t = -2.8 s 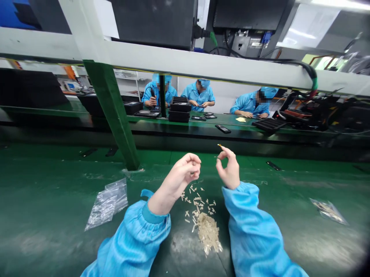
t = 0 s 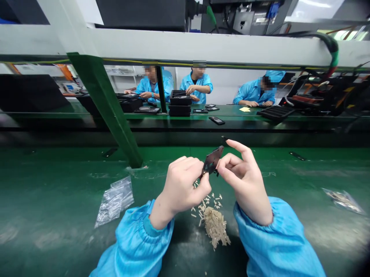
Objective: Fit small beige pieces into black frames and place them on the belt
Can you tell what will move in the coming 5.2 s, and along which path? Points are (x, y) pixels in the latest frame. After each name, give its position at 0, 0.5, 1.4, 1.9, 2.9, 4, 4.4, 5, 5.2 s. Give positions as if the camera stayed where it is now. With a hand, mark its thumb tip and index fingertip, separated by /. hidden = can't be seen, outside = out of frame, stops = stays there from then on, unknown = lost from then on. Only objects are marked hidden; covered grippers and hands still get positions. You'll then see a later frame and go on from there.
black plastic frame: (212, 161) (211, 161) (205, 157) (208, 161) (206, 163) (213, 169) (216, 166) (219, 164) (220, 165)
small dark flex strip: (217, 172) (217, 174) (217, 172) (221, 178) (220, 182) (223, 195) (227, 193) (230, 188) (231, 187)
small dark flex strip with beige backing: (224, 138) (222, 139) (232, 138) (234, 140) (234, 140) (229, 141) (256, 142) (260, 149) (259, 152)
left hand: (205, 173)/(203, 184) (204, 173)/(208, 181) (204, 171)/(203, 181) (207, 173)/(209, 182) (206, 172)/(210, 177) (211, 177)/(214, 183) (214, 176)/(215, 183) (217, 173)/(216, 186) (219, 174)/(217, 188)
right hand: (219, 165)/(228, 141) (218, 166)/(225, 142) (222, 170)/(235, 142) (223, 173)/(237, 143) (222, 177)/(237, 145) (233, 179)/(234, 146) (228, 182)/(254, 147) (231, 182)/(265, 157) (233, 183)/(266, 159)

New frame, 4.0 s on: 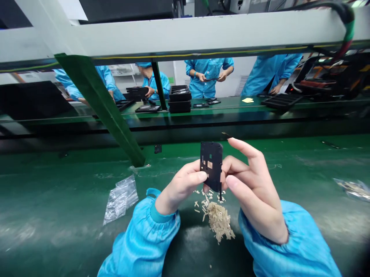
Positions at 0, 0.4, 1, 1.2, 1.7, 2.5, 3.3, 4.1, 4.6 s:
black plastic frame: (211, 165) (213, 163) (216, 160) (217, 161) (219, 165) (202, 158) (208, 181) (207, 181) (210, 183)
small dark flex strip: (221, 192) (224, 191) (227, 186) (229, 185) hidden hidden (225, 168) stops
small dark flex strip with beige backing: (226, 135) (254, 135) (259, 142) (258, 145) (253, 149) (266, 141) (260, 135) (248, 133) (241, 132)
left hand: (209, 174)/(213, 180) (211, 173)/(214, 180) (215, 170)/(216, 182) (217, 171)/(216, 185) (223, 175)/(223, 193) (211, 172)/(215, 187) (212, 179)/(220, 183) (210, 177)/(218, 180) (208, 177)/(220, 180)
right hand: (231, 175)/(231, 140) (226, 179)/(253, 140) (229, 178)/(263, 151) (232, 179)/(264, 153) (238, 178)/(264, 163) (237, 177)/(266, 149) (229, 172)/(262, 140) (230, 170)/(252, 137) (227, 172)/(245, 136)

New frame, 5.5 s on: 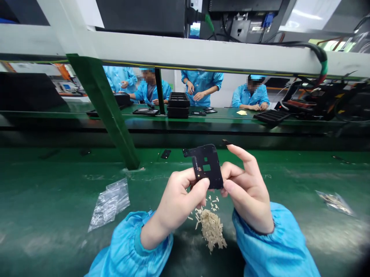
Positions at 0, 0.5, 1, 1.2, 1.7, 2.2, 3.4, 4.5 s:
black plastic frame: (207, 166) (207, 167) (206, 163) (207, 161) (205, 155) hidden hidden (250, 154)
black plastic frame: (187, 152) (187, 152) (187, 152) (187, 152) (187, 152) (187, 152) (187, 152) (194, 146)
small dark flex strip with beige backing: (226, 142) (231, 143) (230, 145) (228, 146) (213, 141) (220, 147) hidden (215, 130)
left hand: (207, 180)/(210, 192) (208, 179)/(209, 191) (209, 175)/(208, 185) (211, 171)/(208, 181) (206, 163)/(207, 163) (190, 152)/(189, 149) (177, 147)/(178, 149) (201, 158)/(198, 158)
right hand: (224, 177)/(230, 146) (231, 179)/(235, 147) (222, 176)/(232, 149) (219, 175)/(230, 150) (210, 170)/(216, 143) (223, 161)/(222, 149) (231, 153)/(235, 151) (205, 154)/(214, 133)

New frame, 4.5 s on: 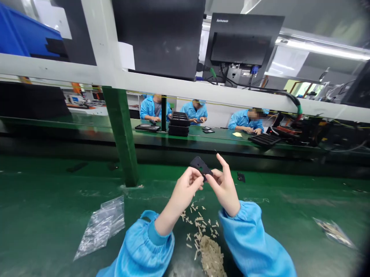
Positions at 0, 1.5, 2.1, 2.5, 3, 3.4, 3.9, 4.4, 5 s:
black plastic frame: (201, 167) (208, 180) (210, 182) (211, 181) (209, 179) (210, 179) (213, 179) stops
small dark flex strip with beige backing: (217, 152) (215, 187) (215, 190) (216, 192) (217, 193) (219, 196) (221, 201) (217, 202) (215, 203)
left hand: (203, 178)/(200, 177) (204, 190)/(206, 197) (203, 189)/(205, 199) (203, 189)/(207, 198) (205, 191)/(211, 196) (207, 191)/(211, 197) (207, 188)/(209, 191) (207, 184)/(210, 184) (206, 185)/(207, 189)
right hand: (207, 174)/(216, 154) (218, 188)/(219, 193) (216, 186)/(217, 192) (217, 186)/(217, 191) (217, 187)/(219, 194) (218, 189)/(221, 197) (220, 194)/(224, 202) (218, 197)/(223, 204) (214, 197)/(226, 206)

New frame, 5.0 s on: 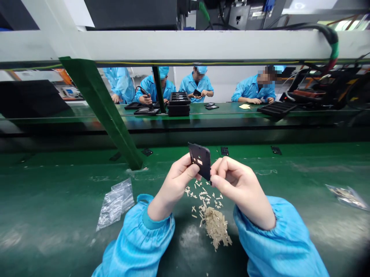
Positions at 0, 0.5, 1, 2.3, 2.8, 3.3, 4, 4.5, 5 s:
black plastic frame: (200, 161) (205, 161) (207, 165) (204, 166) (202, 167) (199, 164) (214, 159) (212, 156) (214, 162)
small dark flex strip with beige backing: (211, 183) (215, 188) (219, 191) hidden hidden hidden hidden hidden hidden
left hand: (201, 165)/(203, 169) (209, 166)/(211, 171) (210, 169)/(220, 169) (210, 170)/(215, 178) (209, 178)/(215, 175) (210, 172)/(213, 171) (196, 161)/(198, 164) (187, 191)/(191, 184) (191, 180)/(193, 183)
right hand: (210, 176)/(225, 185) (216, 176)/(220, 186) (224, 177)/(223, 189) (220, 182)/(215, 177) (224, 181)/(227, 198) (217, 174)/(224, 191) (222, 159)/(222, 160) (212, 165)/(211, 158) (202, 169)/(201, 172)

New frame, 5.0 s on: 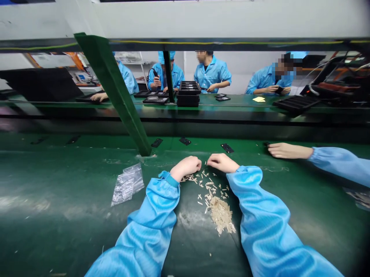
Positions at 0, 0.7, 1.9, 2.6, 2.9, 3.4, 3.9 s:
left hand: (197, 170)/(199, 173) (190, 179)/(191, 171) (195, 187)/(193, 171) (193, 186)/(191, 170) (194, 186)/(192, 170) (193, 184)/(190, 169) (193, 183)/(190, 169)
right hand: (209, 160)/(208, 163) (199, 178)/(197, 178) (199, 177)/(198, 179) (198, 182)/(198, 180) stops

